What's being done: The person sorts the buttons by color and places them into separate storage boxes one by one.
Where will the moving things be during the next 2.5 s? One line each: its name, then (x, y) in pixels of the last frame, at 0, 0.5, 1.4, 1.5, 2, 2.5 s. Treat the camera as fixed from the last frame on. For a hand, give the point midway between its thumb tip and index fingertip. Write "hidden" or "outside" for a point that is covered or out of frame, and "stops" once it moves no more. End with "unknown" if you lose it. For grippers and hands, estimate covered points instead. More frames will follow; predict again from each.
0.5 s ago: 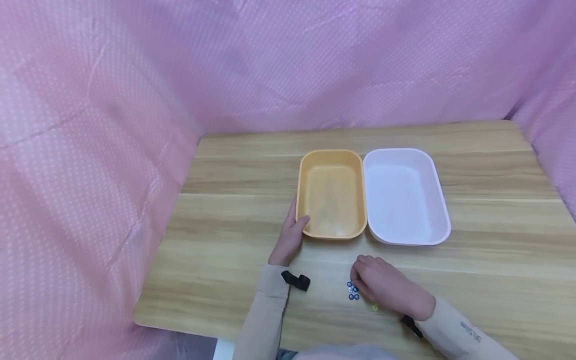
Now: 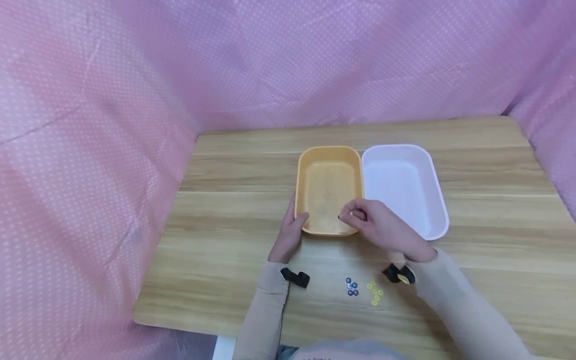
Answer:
dark blue button: (339, 217) (328, 188) hidden hidden hidden (323, 210)
right hand: (341, 222) (330, 192) (326, 209) (327, 209) (328, 210) (330, 245)

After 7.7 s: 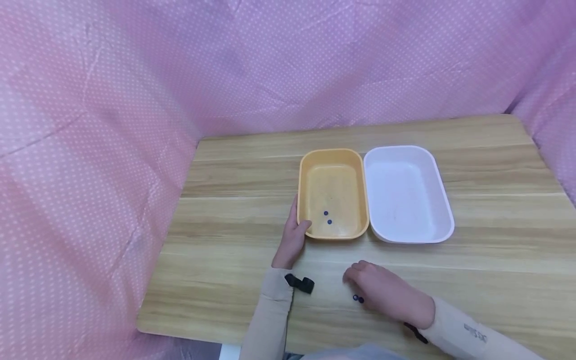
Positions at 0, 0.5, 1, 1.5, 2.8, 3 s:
dark blue button: hidden (343, 253) (345, 187) (331, 199) (334, 209) (335, 211)
right hand: (354, 291) (345, 252) (350, 185) (334, 197) (333, 205) (333, 204)

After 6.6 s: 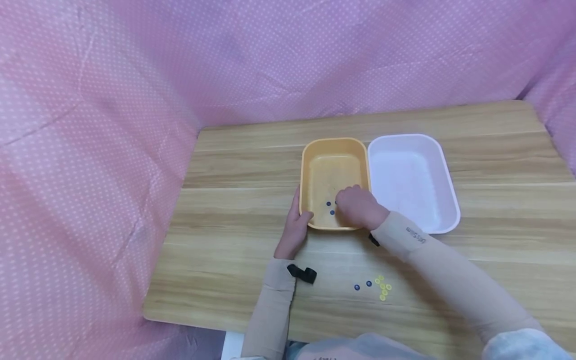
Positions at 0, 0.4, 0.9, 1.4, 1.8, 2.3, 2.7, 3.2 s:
dark blue button: (338, 192) (340, 198) (342, 206) stops
dark blue button: (357, 287) (357, 287) (357, 287) hidden hidden hidden hidden (349, 200)
right hand: (343, 211) (342, 204) (352, 233) (355, 283) (358, 278) (360, 283) (362, 275) (350, 207)

